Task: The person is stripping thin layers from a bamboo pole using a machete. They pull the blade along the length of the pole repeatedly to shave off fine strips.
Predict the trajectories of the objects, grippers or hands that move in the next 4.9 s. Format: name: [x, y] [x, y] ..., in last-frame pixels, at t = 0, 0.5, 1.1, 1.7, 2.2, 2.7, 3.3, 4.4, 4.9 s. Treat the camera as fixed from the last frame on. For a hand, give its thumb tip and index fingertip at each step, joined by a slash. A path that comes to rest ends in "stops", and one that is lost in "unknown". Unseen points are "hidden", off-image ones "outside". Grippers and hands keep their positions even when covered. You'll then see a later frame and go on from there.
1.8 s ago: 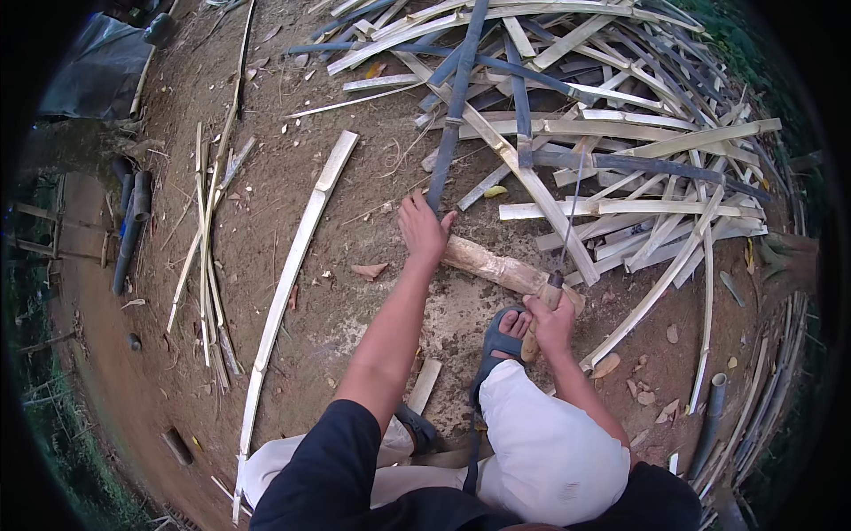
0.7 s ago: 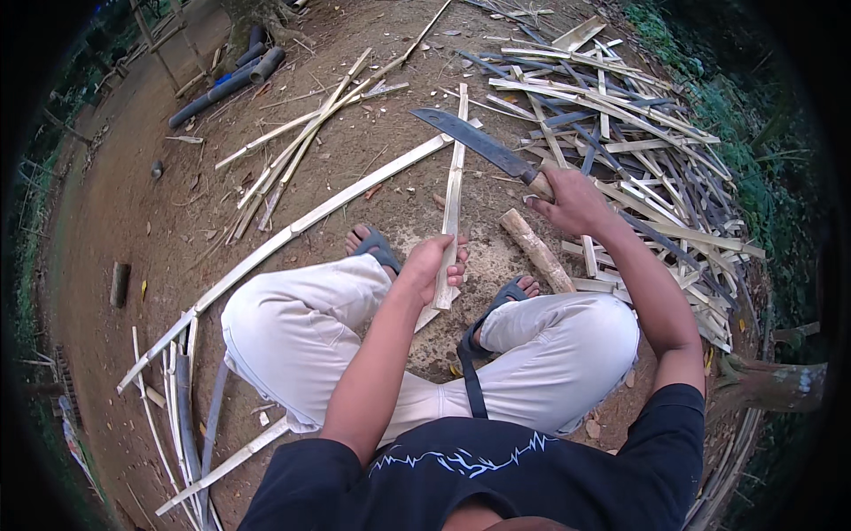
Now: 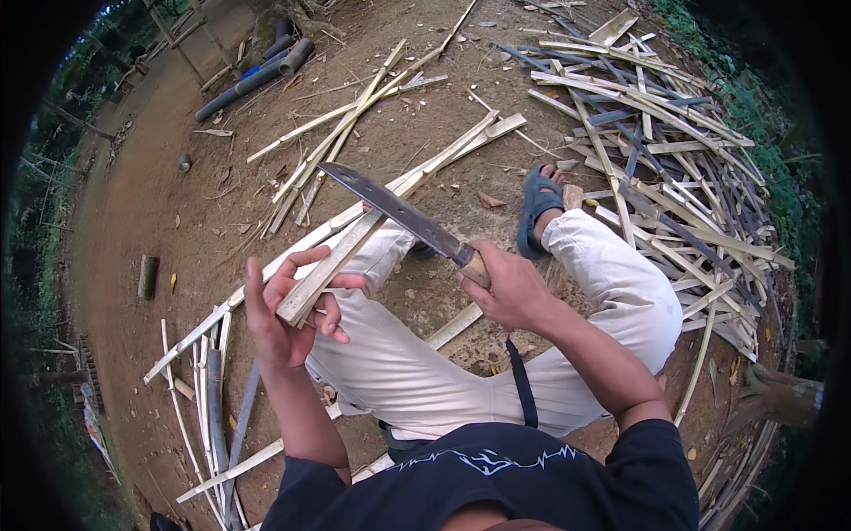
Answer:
machete with wooden handle: [412, 223] [375, 229] [448, 194] [432, 232] [408, 242] [394, 259] [395, 293] [385, 338] [420, 285]
long bamboo strip, pale inside and dark outside: [396, 196] [384, 185] [402, 205] [400, 214] [397, 213] [396, 206] [402, 269] [417, 262] [412, 279]
left hand: [248, 259]/[323, 248] [233, 283]/[256, 275] [273, 332]/[310, 319] [278, 343]/[311, 334] [272, 343]/[309, 334] [251, 332]/[285, 331] [206, 404]/[230, 395] [218, 404]/[267, 392] [230, 417]/[286, 406]
right hand: [468, 279]/[478, 252] [432, 298]/[447, 267] [468, 265]/[479, 254] [483, 268]/[493, 262] [472, 281]/[480, 276] [456, 288]/[462, 270] [449, 346]/[460, 322] [470, 347]/[481, 331] [487, 337]/[501, 325]

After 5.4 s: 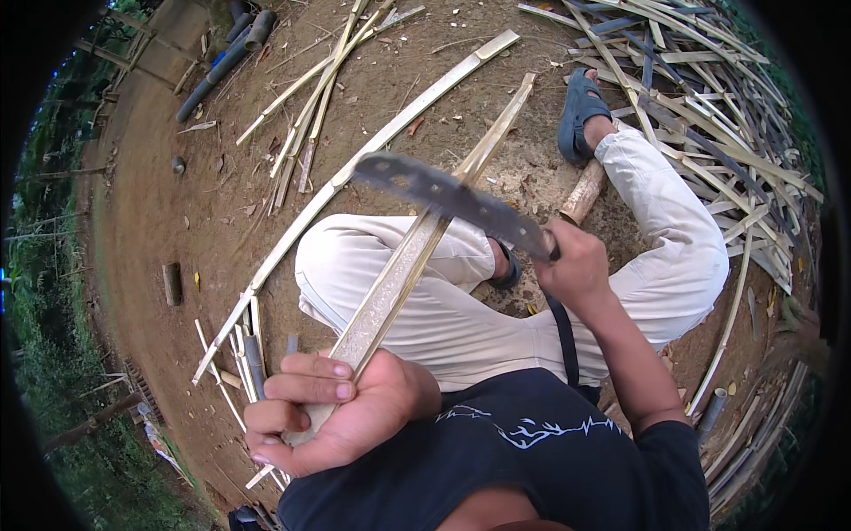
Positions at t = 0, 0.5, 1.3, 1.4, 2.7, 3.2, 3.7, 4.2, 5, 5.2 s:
machete with wooden handle: [472, 207] [453, 199] [482, 169] [438, 232] [488, 143] [466, 142] [450, 170] [499, 114] [491, 89] [505, 86]
long bamboo strip, pale inside and dark outside: [424, 239] [401, 231] [279, 267] [280, 297] [407, 190] [383, 189] [380, 192] [370, 181] [352, 167] [351, 171]
left hand: [248, 458]/[302, 433] [229, 434]/[276, 405] [198, 417]/[240, 390] [206, 424]/[251, 394] [210, 423]/[260, 401] [206, 415]/[253, 398] [192, 402]/[235, 392] [175, 375]/[212, 369] [154, 321]/[180, 334] [153, 317]/[178, 328]
right hand: [534, 251]/[545, 241] [516, 264]/[525, 257] [520, 229]/[529, 221] [495, 262]/[506, 250] [524, 186]/[535, 180] [505, 192]/[515, 184] [503, 181]/[511, 170] [523, 156]/[530, 153] [508, 127]/[515, 125] [523, 124]/[528, 121]

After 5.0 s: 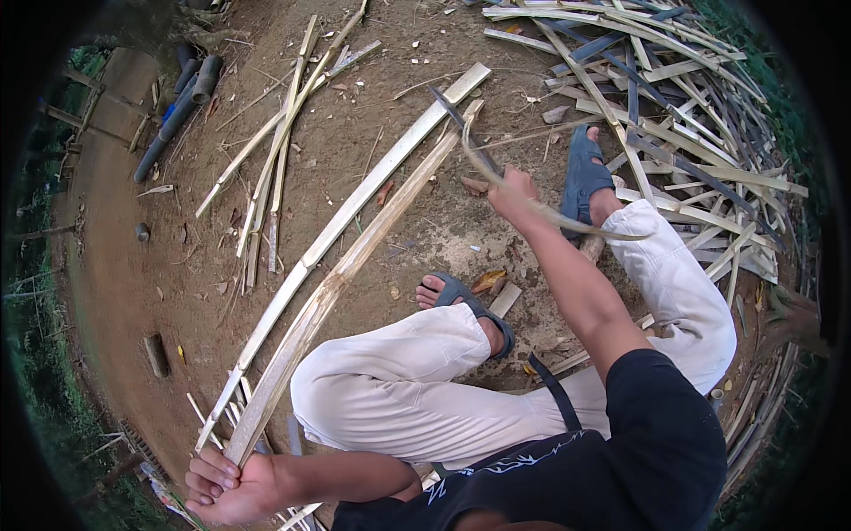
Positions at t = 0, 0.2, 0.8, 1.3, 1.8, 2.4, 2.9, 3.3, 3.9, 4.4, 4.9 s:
machete with wooden handle: [476, 146] [491, 139] [475, 138] [513, 197] [530, 286] [530, 286] [530, 286] [514, 252] [539, 210] [493, 302] [512, 238]
long bamboo strip, pale inside and dark outside: [334, 283] [332, 285] [328, 278] [288, 287] [100, 466] outside [479, 47] [433, 167] [466, 213] [492, 240] [497, 252]
left hand: [180, 494]/[210, 501] [176, 488]/[205, 496] [173, 476]/[203, 477] [159, 504]/[166, 473] unknown
right hand: [496, 185]/[503, 181] [511, 179]/[515, 173] [499, 176]/[503, 174] [505, 233]/[516, 239] [484, 214]/[517, 148] [592, 77]/[560, 142] [549, 56]/[527, 69] [513, 288]/[532, 264] [554, 253]/[566, 235] [557, 291]/[566, 270] [569, 251]/[579, 234]

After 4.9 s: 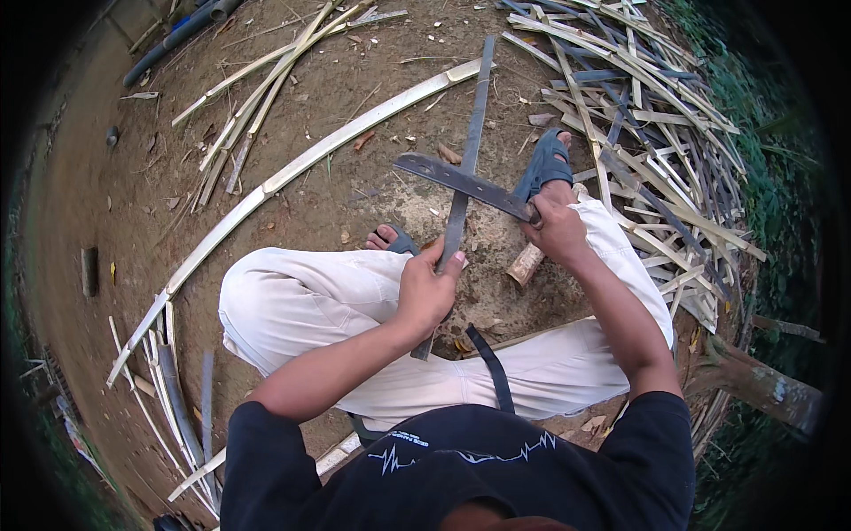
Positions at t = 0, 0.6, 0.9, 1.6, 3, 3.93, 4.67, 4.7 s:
machete with wooden handle: [479, 190] [474, 180] [450, 227] [456, 206] [456, 184] [454, 131] [434, 158] [427, 169]
long bamboo strip, pale inside and dark outside: [461, 199] [447, 209] [432, 223] [420, 227] [405, 262] [375, 243] [357, 242] [356, 243]
left hand: [459, 255]/[454, 242] [445, 270]/[449, 258] [426, 305]/[419, 275] [396, 367]/[383, 326] [371, 421]/[356, 385] [317, 428]/[312, 392] [296, 410]/[306, 379] [297, 411]/[307, 380]
right hand: [524, 226]/[537, 211] [519, 216]/[532, 208] [508, 236]/[514, 224] [502, 225]/[516, 216] [489, 216]/[501, 208] [485, 160]/[495, 154] [463, 191]/[475, 181] [463, 195]/[475, 184]

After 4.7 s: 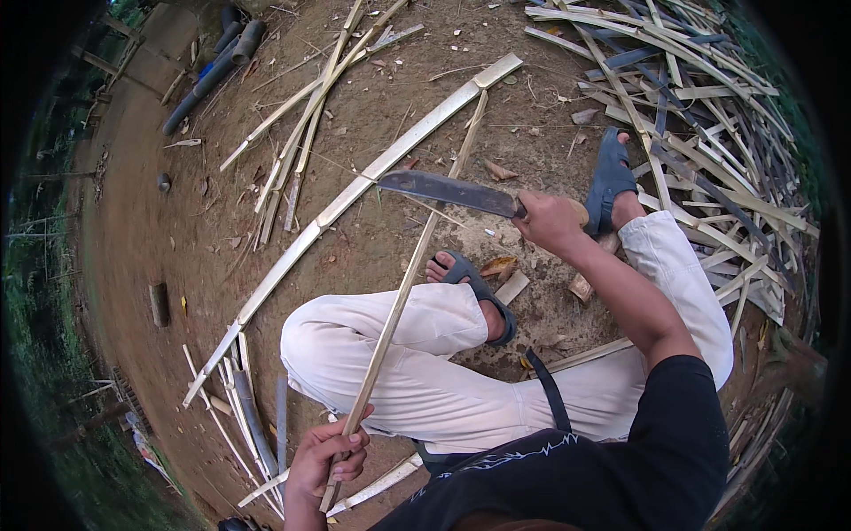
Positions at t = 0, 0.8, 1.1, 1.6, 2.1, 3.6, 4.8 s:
machete with wooden handle: [472, 196] [494, 168] [498, 151] [469, 162] [490, 157] [523, 108] [559, 118]
long bamboo strip, pale inside and dark outside: [408, 281] [405, 280] [405, 279] [414, 266] [416, 271] [430, 263] [447, 292]
left hand: [354, 440]/[367, 411] [355, 440]/[373, 409] [351, 440]/[372, 410] [351, 444]/[374, 416] [359, 443]/[386, 418] [377, 440]/[400, 414] outside
right hand: [516, 214]/[526, 201] [532, 178]/[537, 165] [530, 164]/[536, 155] [507, 182]/[516, 171] [524, 169]/[530, 159] [551, 123]/[554, 121] [501, 149]/[519, 151]

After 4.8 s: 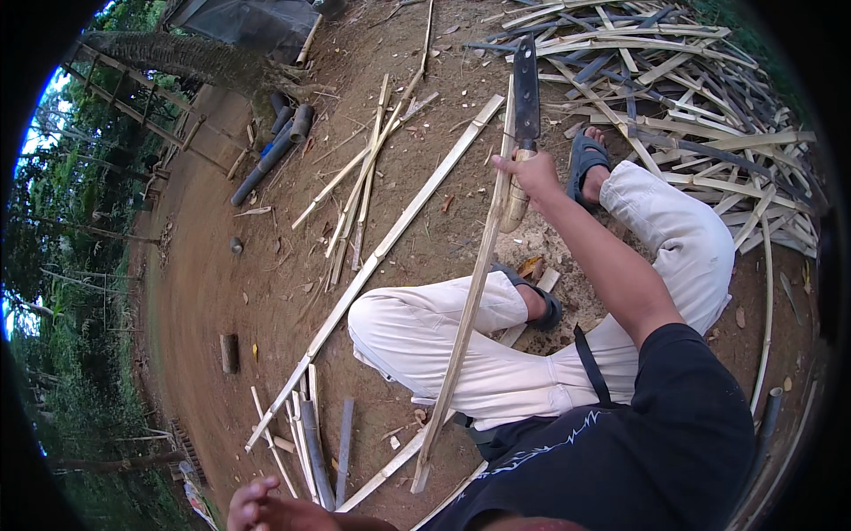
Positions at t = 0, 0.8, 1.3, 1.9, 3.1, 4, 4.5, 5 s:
machete with wooden handle: [525, 126] [497, 84] [533, 167] [530, 159] [564, 72] [512, 105] [508, 224] [524, 170]
long bamboo strip, pale inside and dark outside: [479, 276] [499, 239] [511, 240] [524, 249] [506, 241] [505, 233] [503, 242] [503, 247]
left hand: outside/[243, 503] [475, 232]/[506, 233] [513, 254]/[525, 260] [527, 266]/[537, 270] [503, 247]/[524, 246] [498, 246]/[518, 265] [510, 242]/[515, 253] [531, 260]/[516, 256]
right hand: [493, 159]/[508, 159] [483, 159]/[505, 149] [581, 158]/[573, 143] [577, 154]/[577, 141] [593, 112]/[609, 113] [548, 147]/[561, 139] [564, 214]/[564, 201] [574, 181]/[576, 166]

